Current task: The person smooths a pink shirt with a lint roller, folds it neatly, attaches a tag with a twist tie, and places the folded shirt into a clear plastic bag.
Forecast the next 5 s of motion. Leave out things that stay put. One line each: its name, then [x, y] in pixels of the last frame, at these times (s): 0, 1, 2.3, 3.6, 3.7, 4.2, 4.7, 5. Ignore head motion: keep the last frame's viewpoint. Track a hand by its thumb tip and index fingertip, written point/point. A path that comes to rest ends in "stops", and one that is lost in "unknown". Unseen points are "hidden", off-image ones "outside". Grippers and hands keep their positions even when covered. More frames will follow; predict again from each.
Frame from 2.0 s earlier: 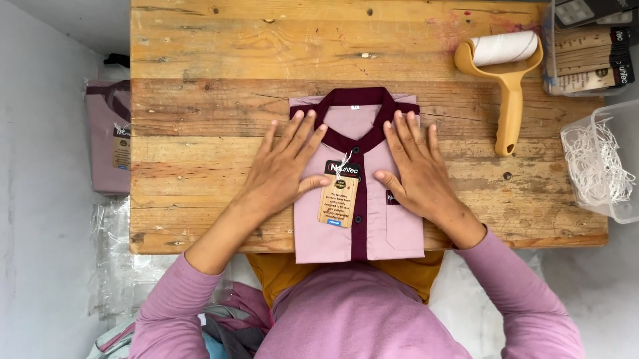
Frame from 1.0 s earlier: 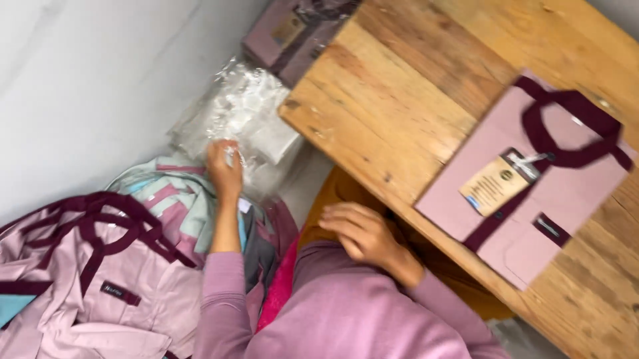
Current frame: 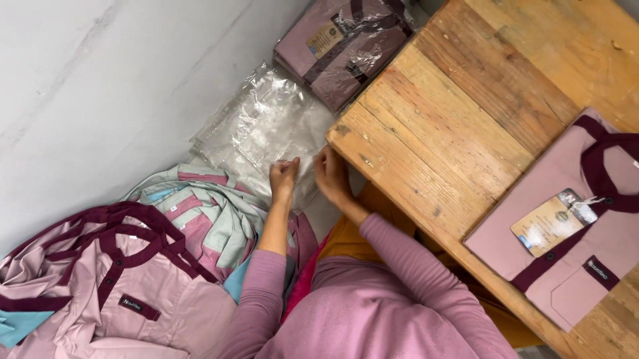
folded pink shirt with maroon collar: [573, 220] [573, 220] [573, 220] [552, 242] [549, 251] [554, 268] [556, 309] [557, 335]
clear plastic bag: [265, 130] outside outside [627, 122] [627, 122] [627, 122] [586, 110] [598, 135]
left hand: [299, 157]/[294, 165] [281, 154]/[255, 145] outside [544, 335]/[576, 341] [525, 318]/[539, 318] [566, 254]/[567, 240] [525, 247]/[549, 201] [529, 226]/[537, 218]
right hand: [316, 158]/[319, 163] outside outside outside [636, 322]/outside [590, 334]/[595, 334] outside/[604, 357] outside

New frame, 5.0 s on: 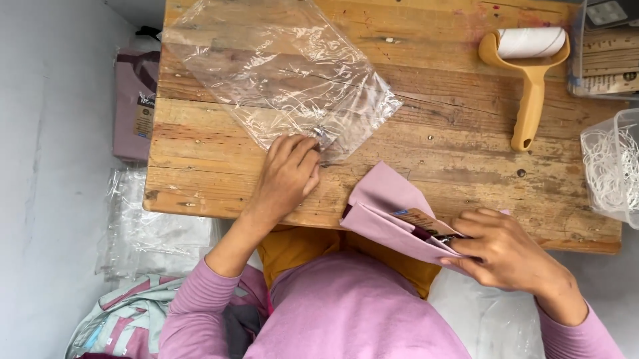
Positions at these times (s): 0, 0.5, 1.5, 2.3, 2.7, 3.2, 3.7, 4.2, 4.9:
folded pink shirt with maroon collar: [424, 224] [395, 227] [400, 168] [400, 105] [399, 106] [387, 104] [391, 107] [380, 94] [375, 83]
clear plastic bag: [282, 78] [290, 74] [361, 80] [383, 69] [385, 79] [380, 94] [390, 106] [382, 98] [379, 96]
left hand: [318, 166]/[318, 156] [317, 155]/[325, 149] [397, 193]/[410, 193] [340, 122]/[379, 125] [352, 135]/[387, 136] [343, 196]/[335, 157] [352, 191]/[335, 147] [357, 195]/[323, 146] [343, 208]/[337, 164]
right hand: [440, 261]/[458, 253] [418, 265]/[445, 261] [405, 197]/[408, 189] [381, 106]/[387, 86] [377, 179]/[388, 149] [420, 188]/[420, 157] [431, 216]/[426, 206] [384, 180]/[389, 151] [449, 207]/[461, 192]

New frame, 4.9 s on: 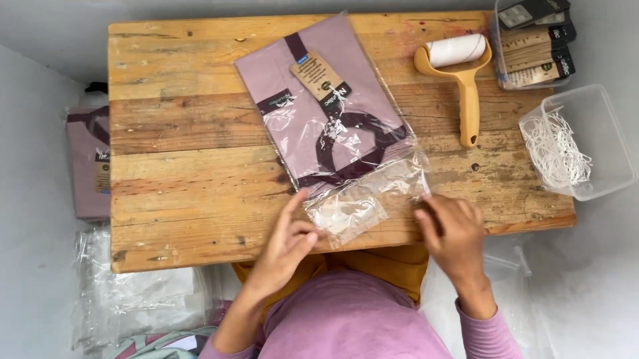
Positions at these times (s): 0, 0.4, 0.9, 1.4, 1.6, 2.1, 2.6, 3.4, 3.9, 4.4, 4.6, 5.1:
folded pink shirt with maroon collar: [323, 106] [323, 106] [323, 106] [323, 102] [330, 108] [333, 116] [314, 118] [322, 153] [324, 154] [329, 213] [339, 191] [326, 166]
clear plastic bag: [329, 120] [329, 120] [329, 120] [327, 113] [336, 117] [335, 124] [316, 129] [321, 153] [322, 154] [329, 213] [339, 189] [325, 164]
left hand: [315, 233]/[302, 190] [297, 72]/[296, 45] [324, 75]/[295, 32] [336, 178]/[336, 164] [336, 182]/[344, 172] [298, 82]/[245, 28] [297, 275]/[308, 214] [270, 212]/[264, 204] [321, 251]/[305, 198] [264, 266]/[271, 262] [240, 122]/[213, 97] [312, 105]/[305, 70]
right hand: [416, 211]/[424, 196] [353, 87]/[352, 52] [326, 111]/[326, 70] [396, 155]/[416, 139] [409, 114]/[424, 101] [284, 232]/[279, 224] [399, 246]/[384, 182] [382, 205]/[392, 209] [327, 251]/[333, 196] [425, 260]/[421, 257] [457, 122]/[463, 117] [340, 113]/[353, 77]

